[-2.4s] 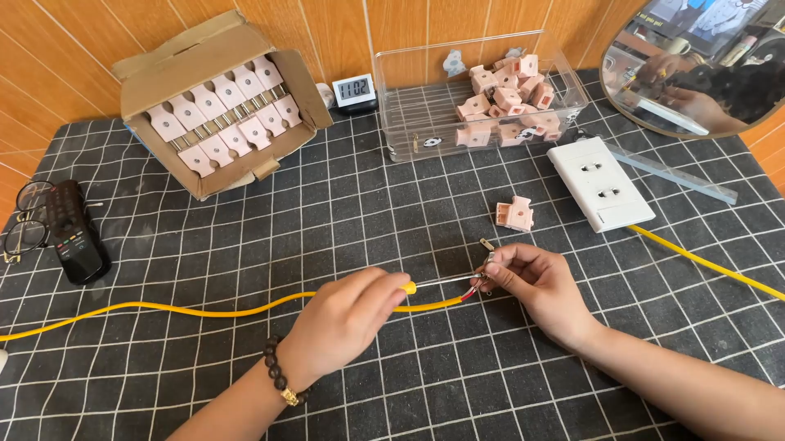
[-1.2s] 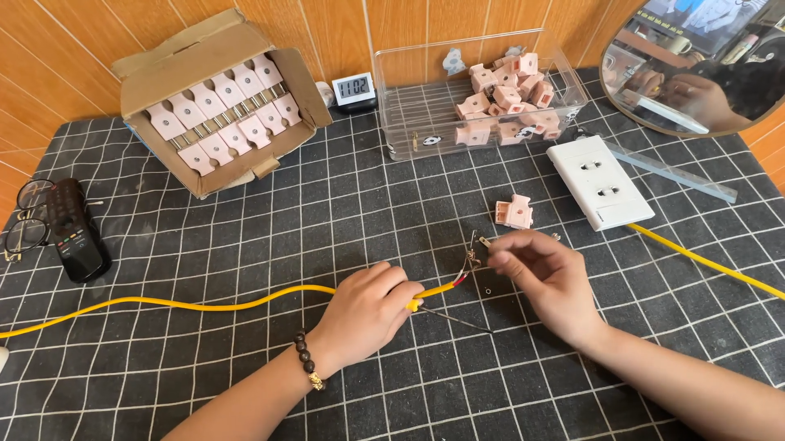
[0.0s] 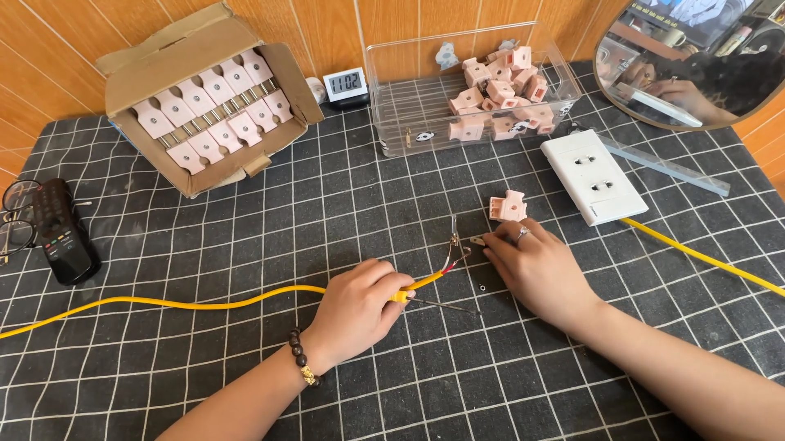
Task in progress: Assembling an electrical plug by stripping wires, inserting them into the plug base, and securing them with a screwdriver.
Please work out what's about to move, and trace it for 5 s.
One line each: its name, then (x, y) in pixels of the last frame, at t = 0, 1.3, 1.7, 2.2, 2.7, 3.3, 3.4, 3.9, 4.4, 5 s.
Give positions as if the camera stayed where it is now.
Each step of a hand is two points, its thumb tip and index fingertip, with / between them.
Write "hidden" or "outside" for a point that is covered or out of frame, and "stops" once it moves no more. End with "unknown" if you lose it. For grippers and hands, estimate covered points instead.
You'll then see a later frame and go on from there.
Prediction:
yellow and blue screwdriver: (404, 298) (407, 317) (405, 316) (399, 312) (400, 312) (403, 315) stops
yellow electrical cable: (227, 306) (226, 313) (228, 317) (228, 318) (230, 321) (230, 319) (231, 318) (230, 327) stops
brass plug prong: (478, 240) (476, 271) (474, 275) (475, 279) (476, 280) (481, 272) (483, 267) (483, 262) (477, 275) (475, 278)
left hand: (401, 299)/(410, 284) (415, 306)/(417, 303) (414, 313)/(418, 312) (415, 317)/(419, 313) (418, 319)/(420, 320) (411, 306)/(413, 305) (409, 304)/(413, 306) (414, 314)/(414, 314) (417, 323)/(420, 316) (417, 326)/(423, 323)
right hand: (490, 249)/(488, 242) (485, 269)/(478, 266) (486, 277)/(475, 268) (485, 282)/(476, 274) (484, 286)/(477, 277) (489, 273)/(478, 268) (491, 266)/(481, 271) (492, 266)/(484, 258) (488, 274)/(477, 271) (484, 277)/(472, 275)

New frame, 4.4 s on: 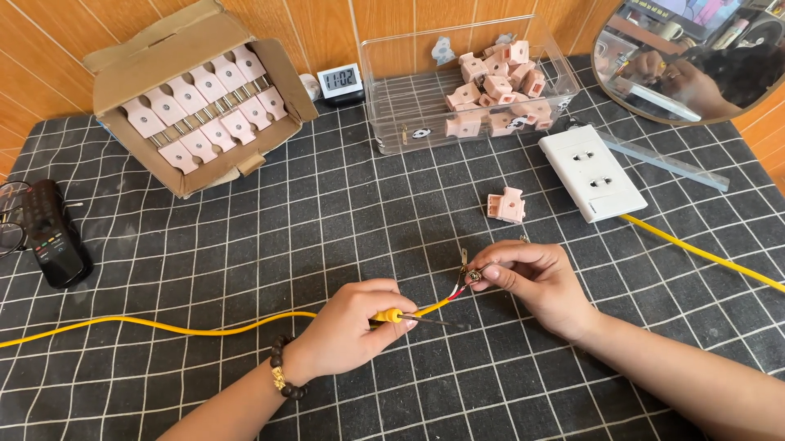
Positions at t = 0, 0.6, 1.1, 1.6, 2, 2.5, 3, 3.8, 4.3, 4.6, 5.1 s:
yellow and blue screwdriver: (395, 316) (397, 320) (392, 307) (384, 282) (382, 258) (387, 284) (391, 286) (394, 292) (401, 285) (359, 248) (360, 252)
yellow electrical cable: (221, 332) (222, 333) (222, 334) (220, 316) stops
brass plug prong: (475, 274) (472, 277) (479, 270) (479, 257) (478, 263) (478, 264) (478, 268) (477, 267) (477, 266) (474, 268) (471, 263)
left hand: (414, 323)/(417, 316) (414, 327)/(420, 323) (413, 315)/(416, 311) (396, 292)/(382, 259) (376, 277)/(372, 257) (381, 289)/(385, 278) (386, 291)/(393, 280) (387, 306)/(392, 264) (397, 295)/(404, 280) (358, 254)/(362, 241) (418, 311)/(418, 305)
right hand: (486, 274)/(474, 270) (481, 276)/(469, 274) (489, 270)/(474, 266) (490, 255)/(478, 252) (488, 266)/(477, 256) (487, 268)/(480, 260) (484, 273)/(480, 270) (482, 274)/(476, 269) (482, 268)/(477, 262) (474, 271)/(470, 269) (501, 249)/(489, 237)

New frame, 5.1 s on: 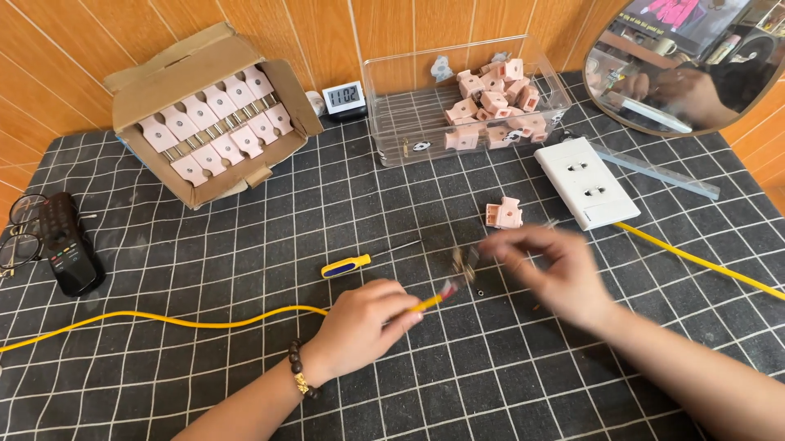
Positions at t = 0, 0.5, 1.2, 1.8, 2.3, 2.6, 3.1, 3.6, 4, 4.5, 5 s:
yellow electrical cable: (227, 325) (226, 326) (227, 332) (230, 344) (229, 345) (228, 347) (230, 347) (229, 345) (231, 345) (233, 353) (233, 343)
pink plug base half: (509, 214) (503, 218) (492, 252) (473, 279) (471, 282) (467, 284) (468, 283) (470, 289) (469, 292) (449, 332) (467, 283)
brass plug prong: (470, 269) (469, 280) (466, 271) (484, 268) (478, 269) (479, 263) (479, 265) (478, 267) (479, 269) (448, 311) (480, 260)
left hand: (419, 316)/(418, 311) (421, 322)/(424, 316) (419, 315)/(431, 287) (420, 312)/(440, 295) (424, 321)/(445, 304) (421, 320)/(442, 301) (423, 322)/(443, 303) (413, 324)/(445, 313) (423, 337)/(455, 327) (438, 321)/(435, 291) (435, 324)/(441, 308)
right hand: (498, 256)/(486, 245) (519, 225)/(495, 205) (501, 258)/(474, 242) (471, 290)/(456, 275) (468, 282)/(454, 274) (471, 277)/(452, 269) (480, 274)/(454, 270) (474, 276)/(452, 287) (475, 277)/(450, 282) (445, 332)/(427, 328) (474, 271)/(449, 273)

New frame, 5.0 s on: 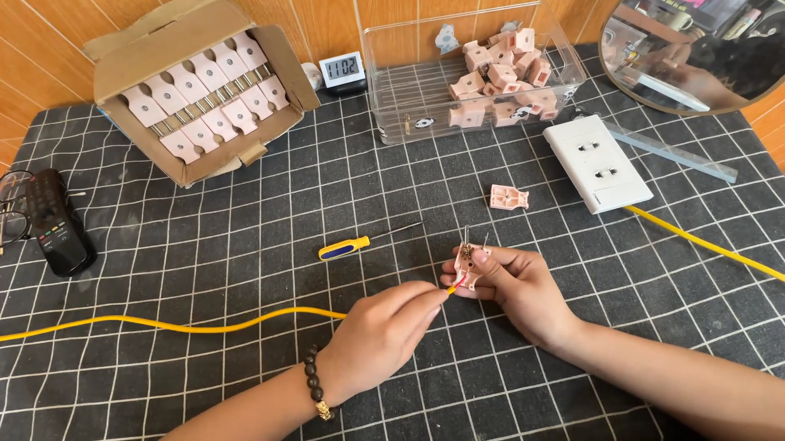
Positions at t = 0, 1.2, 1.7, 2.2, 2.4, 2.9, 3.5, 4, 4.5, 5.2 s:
yellow electrical cable: (227, 328) (228, 345) (231, 345) (231, 348) (231, 350) (232, 348) (200, 342) (223, 350) (217, 346) (224, 343)
pink plug base half: (470, 267) (448, 316) (449, 316) (449, 318) (449, 318) (447, 318) (454, 323) (451, 319) (452, 309) (458, 295)
pink plug cover half: (508, 197) (508, 197) (508, 197) (508, 197) (508, 197) (508, 197) (514, 205) (429, 258) (400, 219) (407, 267)
brass plug prong: (485, 244) (448, 287) (446, 286) (448, 289) (448, 289) (447, 292) (450, 296) (451, 291) (454, 281) (463, 267)
left hand: (437, 310)/(444, 293) (437, 292)/(439, 293) (439, 297)/(436, 298) (440, 296)/(440, 296) (439, 292)/(443, 293) (437, 295)/(441, 277) (506, 217)/(509, 213) (421, 271)/(428, 260) (392, 234)/(395, 192) (406, 293)/(413, 263)
right hand: (478, 256)/(452, 257) (447, 305)/(429, 322) (445, 305)/(429, 323) (443, 313)/(436, 332) (443, 312)/(436, 328) (442, 316)/(439, 327) (447, 323)/(445, 332) (445, 315)/(441, 328) (448, 303)/(437, 313) (452, 286)/(438, 294)

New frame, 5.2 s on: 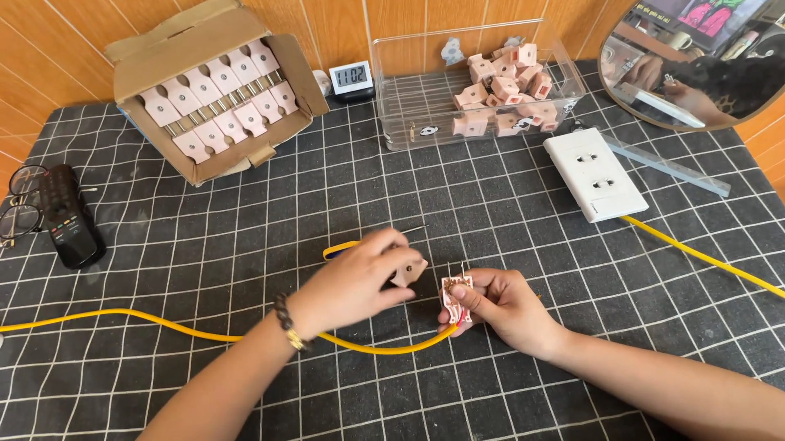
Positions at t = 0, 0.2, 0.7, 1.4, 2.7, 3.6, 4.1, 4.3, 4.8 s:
yellow and blue screwdriver: (350, 245) (350, 245) (350, 245) (350, 245) (350, 245) (350, 245) (350, 245) (350, 245) (367, 244)
yellow electrical cable: (228, 338) (223, 338) (229, 338) (233, 333) (236, 332) (229, 326) (229, 323) (229, 323) (217, 316)
pink plug base half: (457, 299) (457, 299) (462, 300) (460, 291) (443, 437) (458, 284) (452, 286) (452, 286) (468, 268)
pink plug cover half: (408, 269) (410, 270) (453, 292) (453, 288) (445, 430) (459, 278) (453, 280) (452, 281) (469, 263)
left hand: (407, 295)/(415, 266) (394, 294)/(421, 254) (455, 320)/(455, 278) (452, 311)/(455, 272) (461, 309)/(457, 318) (432, 268)/(423, 256) (446, 291)/(439, 258) (448, 291)/(439, 259) (351, 257)/(362, 219)
right hand: (452, 290)/(438, 297) (451, 288)/(437, 296) (451, 285)/(439, 293) (460, 300)/(432, 277) (438, 422)/(422, 408) (456, 292)/(450, 255) (449, 299)/(446, 267) (447, 302)/(447, 273) (455, 283)/(458, 271)

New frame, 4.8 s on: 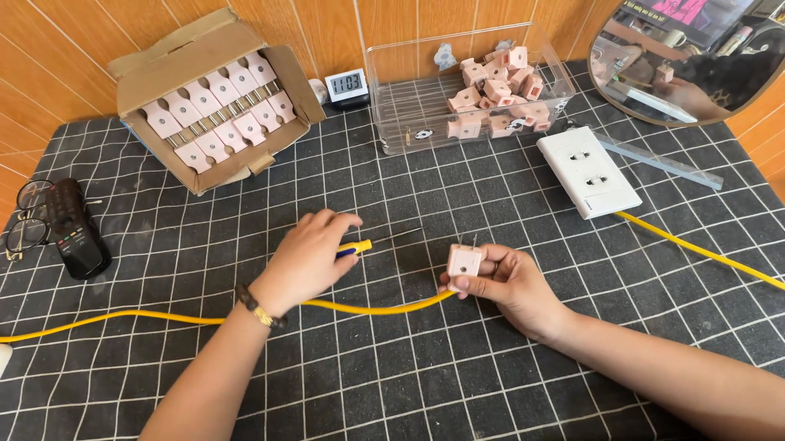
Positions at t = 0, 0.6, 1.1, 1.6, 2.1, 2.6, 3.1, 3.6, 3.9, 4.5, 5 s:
yellow and blue screwdriver: (363, 246) (373, 221) (403, 275) (421, 280) (418, 282) (415, 287) (428, 277) (428, 297) (428, 286) (405, 281) (404, 292)
yellow electrical cable: (218, 321) (227, 314) (234, 313) (236, 310) stops
pink plug base half: (464, 267) (474, 254) (473, 251) (472, 253) (474, 251) (473, 253) (473, 252) (471, 254) (471, 252) (470, 250) (478, 251)
pink plug cover half: (464, 262) (474, 248) (469, 250) (465, 253) (467, 251) (466, 252) (465, 252) (464, 254) (464, 252) (468, 250) (472, 252)
left hand: (349, 260)/(359, 222) (361, 226)/(369, 217) (406, 281)/(397, 272) (425, 307)/(418, 278) (422, 301)/(411, 282) (424, 309)/(411, 274) (424, 313)/(430, 288) (435, 326)/(428, 332) (421, 309)/(421, 311) (404, 285)/(389, 291) (394, 284)/(373, 324)
right hand: (451, 282)/(454, 270) (462, 263)/(461, 249) (462, 270)/(471, 260) (460, 272)/(475, 264) (462, 270)/(478, 264) (461, 272)/(477, 264) (461, 273)/(478, 265) (461, 274)/(475, 267) (462, 272)/(474, 265) (462, 269)/(469, 260) (465, 271)/(484, 264)

